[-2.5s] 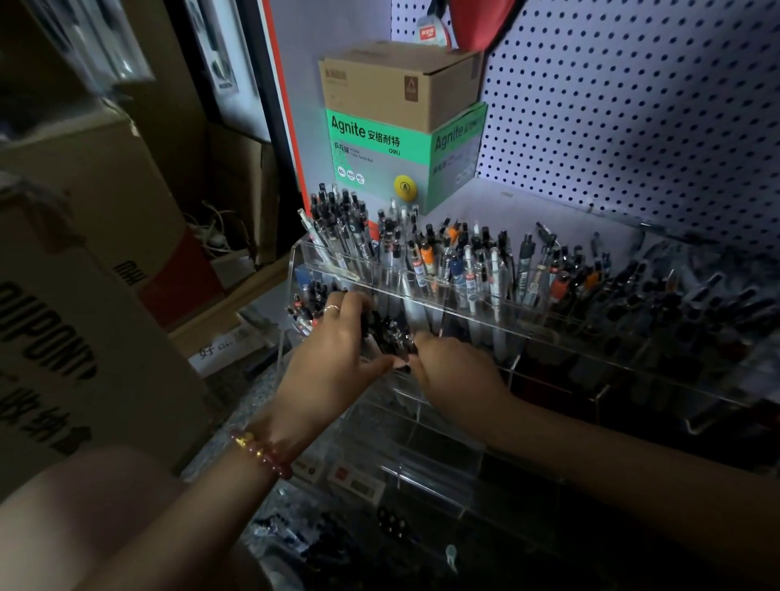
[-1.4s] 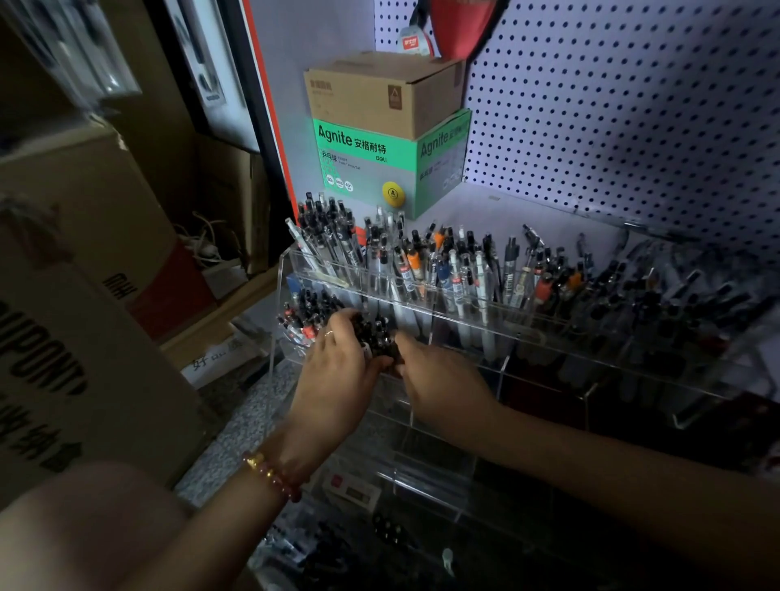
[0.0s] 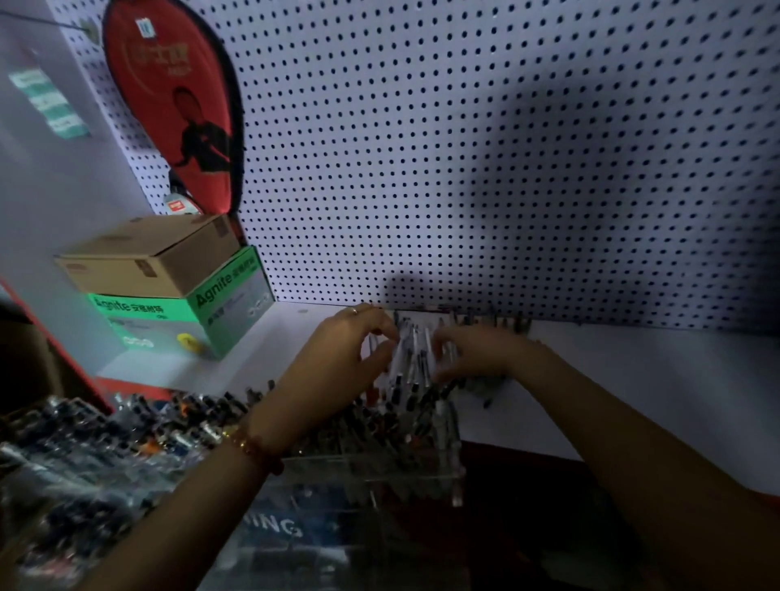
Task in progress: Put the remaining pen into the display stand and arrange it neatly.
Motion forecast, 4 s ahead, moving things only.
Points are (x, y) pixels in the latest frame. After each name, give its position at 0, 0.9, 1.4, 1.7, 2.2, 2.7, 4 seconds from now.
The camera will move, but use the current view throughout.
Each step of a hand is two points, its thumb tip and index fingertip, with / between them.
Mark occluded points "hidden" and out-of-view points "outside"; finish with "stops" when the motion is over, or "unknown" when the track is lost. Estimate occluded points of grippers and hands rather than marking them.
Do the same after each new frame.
clear pen with white grip: hidden (427, 282) (337, 311) (328, 304) (320, 308) (219, 348) hidden
pen with pink grip and orange top: hidden hidden hidden hidden (450, 300) (236, 339) (117, 510)
left hand: (389, 337)/(398, 335) (380, 314)/(391, 312) (334, 276)/(353, 281) (334, 273)/(356, 281) (330, 281)/(354, 289) (219, 308)/(263, 311) outside/(134, 502)
right hand: (429, 378)/(437, 358) (438, 299)/(444, 302) (426, 339)/(432, 345) (423, 373)/(456, 362) (439, 309)/(460, 321) (234, 361)/(248, 378) (82, 468)/(122, 444)

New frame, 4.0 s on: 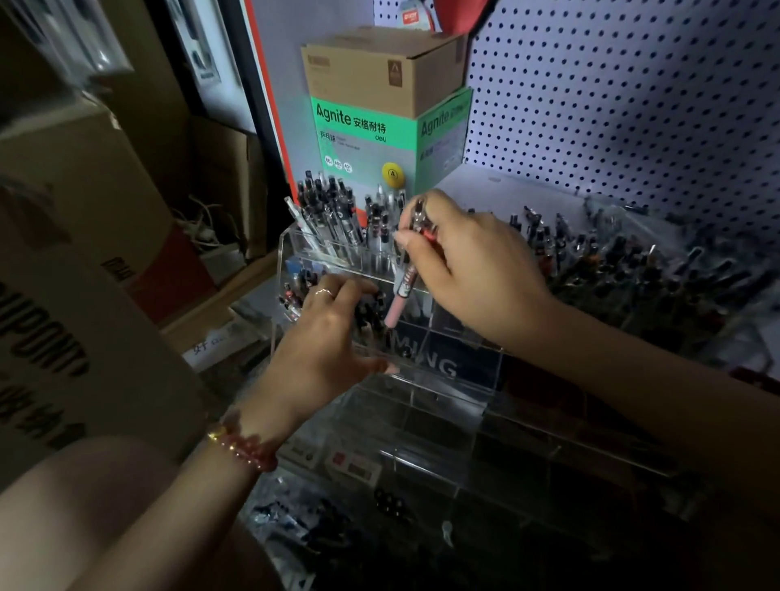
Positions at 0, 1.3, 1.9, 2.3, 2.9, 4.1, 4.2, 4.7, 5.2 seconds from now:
bunch of black-topped pens: (370, 317) (390, 321) (378, 313) (386, 324) (381, 320) hidden hidden hidden hidden
left hand: (395, 366)/(378, 285) (392, 337)/(382, 291) (394, 326)/(362, 285) (380, 315)/(383, 308) (392, 309)/(383, 301) (675, 136)/(674, 140) (723, 143)/(715, 152) (768, 168)/(749, 181) (730, 172)/(733, 180)
right hand: (399, 224)/(414, 221) (399, 337)/(400, 314) (402, 350)/(391, 305) (403, 351)/(384, 335) (405, 348)/(391, 335) (746, 181)/(744, 204) (741, 239)/(757, 247) (719, 273)/(725, 264) (753, 235)/(763, 243)

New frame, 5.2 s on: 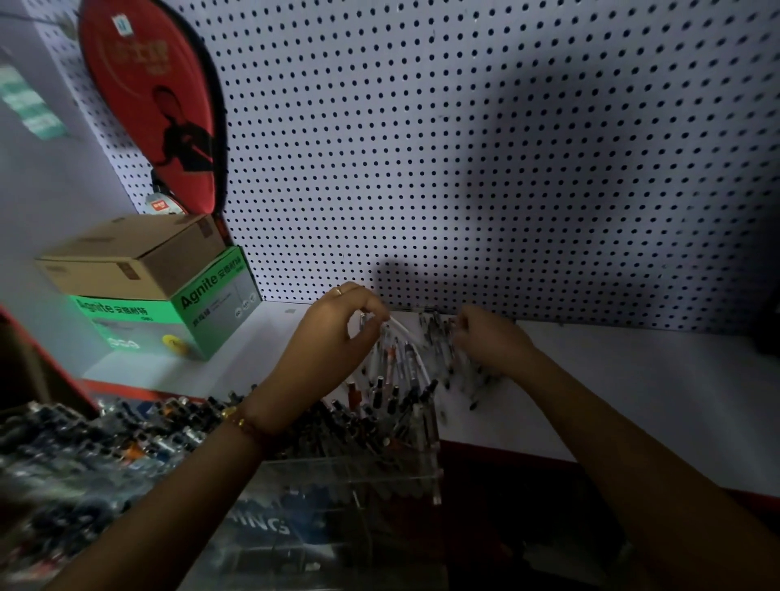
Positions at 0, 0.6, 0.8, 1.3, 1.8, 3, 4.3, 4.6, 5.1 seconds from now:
pair of clear gel pens: (461, 347) (273, 277) (186, 332) (161, 474) (152, 512) (165, 530) hidden hidden hidden
bunch of black-topped pens: hidden hidden hidden hidden (106, 559) (122, 543) outside hidden hidden
left hand: (379, 314)/(385, 319) (280, 271)/(285, 269) (198, 318)/(205, 299) (136, 503)/(155, 488) (112, 551)/(105, 507) (139, 549)/(121, 504) (114, 464)/(121, 451) (235, 344)/(241, 340) (275, 346)/(278, 348)
right hand: (455, 327)/(462, 332) (285, 349)/(272, 345) (204, 417)/(215, 389) (139, 457)/(137, 468) (127, 503)/(135, 485) (155, 532)/(160, 503) (173, 398)/(148, 395) (323, 273)/(302, 277) (314, 383)/(326, 361)

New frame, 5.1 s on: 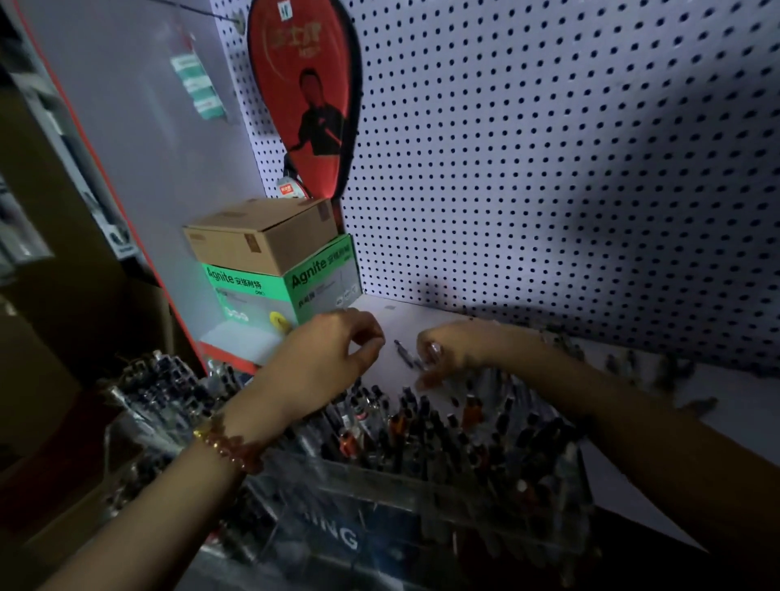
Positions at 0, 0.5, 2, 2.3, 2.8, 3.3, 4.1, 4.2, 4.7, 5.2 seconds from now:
small bunch of white-grip gel pens: (414, 366) (431, 300) (189, 454) (213, 467) (231, 518) (240, 530) hidden hidden hidden hidden
bunch of black-topped pens: hidden hidden hidden (196, 522) (203, 520) (209, 516) (216, 507) (219, 510) (221, 508) (174, 520)
left hand: (382, 335)/(383, 340) (380, 335)/(382, 342) (177, 503)/(215, 511) (206, 532)/(213, 482) (193, 528)/(205, 491) (189, 530)/(198, 493) (215, 531)/(194, 474) (219, 544)/(203, 480) (213, 540)/(204, 483) (176, 536)/(162, 471)
right hand: (412, 387)/(426, 365) (427, 306)/(434, 317) (164, 449)/(178, 455) (201, 432)/(208, 446) (221, 493)/(223, 505) (223, 534)/(238, 545) (228, 517)/(253, 517) (233, 531)/(259, 539) (210, 558)/(256, 549) (156, 552)/(210, 564)

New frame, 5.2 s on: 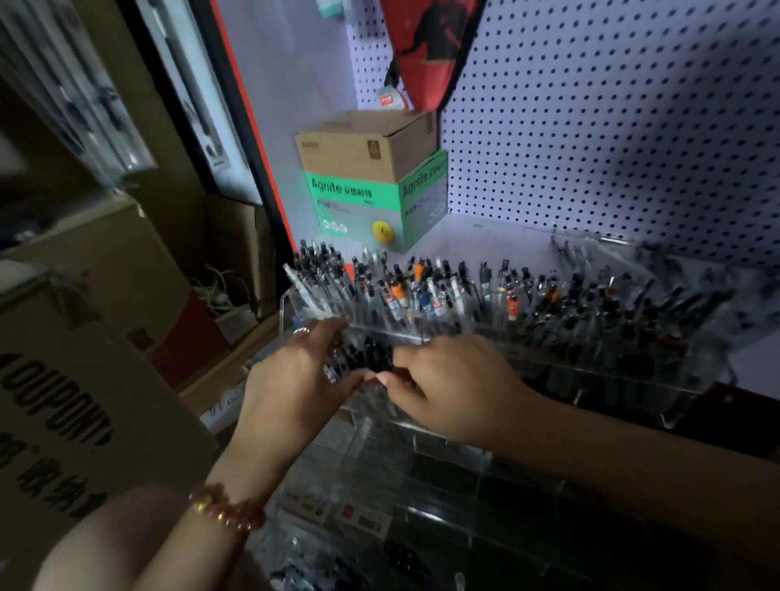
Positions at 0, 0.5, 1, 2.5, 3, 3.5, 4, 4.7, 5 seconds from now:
clear retractable pen with white grip: hidden hidden hidden (493, 146) (436, 206) (432, 303) (397, 345) hidden hidden
clear retractable pen with white grip: hidden hidden hidden (560, 141) (457, 222) (422, 299) (389, 340) (404, 370) hidden
bunch of black-topped pens: (363, 358) hidden hidden hidden (381, 370) (381, 370) (366, 364) (368, 363) (381, 370)
left hand: (371, 367)/(347, 324) (524, 205)/(526, 209) (528, 226)/(527, 233) (504, 101)/(543, 110) (436, 201)/(451, 263) (376, 295)/(380, 307) (376, 387)/(375, 344) (377, 371)/(374, 332) (388, 359)/(386, 337)
right hand: (376, 367)/(410, 382) (552, 174)/(553, 186) (557, 267)/(558, 257) (538, 119)/(564, 65) (437, 228)/(433, 222) (410, 270)/(423, 287) (372, 314)/(391, 338) (392, 382)/(412, 370) (398, 379)/(405, 372)

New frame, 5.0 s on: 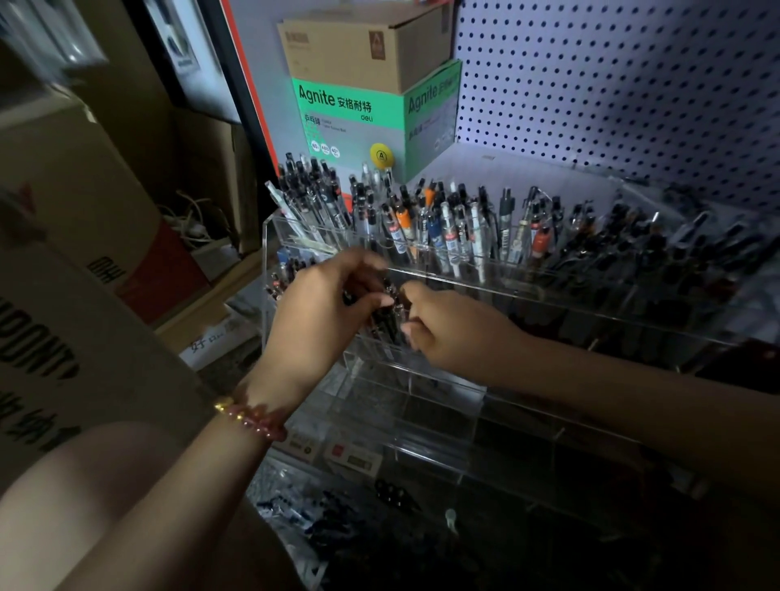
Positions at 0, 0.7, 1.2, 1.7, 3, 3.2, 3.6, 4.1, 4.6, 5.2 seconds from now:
slim gel pen with red label: (602, 191) (602, 191) (602, 191) (602, 191) (602, 191) (602, 191) (602, 191) (602, 191) (621, 123) (667, 32)
bunch of black-topped pens: (380, 311) (380, 309) (375, 311) (380, 308) (384, 303) (389, 303) (409, 310) hidden hidden hidden
left hand: (388, 299)/(386, 274) (393, 315)/(400, 302) (381, 321)/(382, 287) (401, 356)/(359, 284) (392, 319)/(373, 271) (400, 319)/(382, 278) (407, 271)/(408, 235) (560, 111)/(568, 121) (571, 112)/(584, 113) (586, 112)/(600, 87)
right hand: (398, 322)/(405, 314) (397, 283)/(389, 259) (394, 276)/(381, 261) (407, 289)/(400, 265) (399, 312)/(406, 305) (406, 315)/(413, 315) (460, 226)/(459, 239) (593, 182)/(570, 177) (586, 172)/(587, 168) (633, 133)/(659, 148)

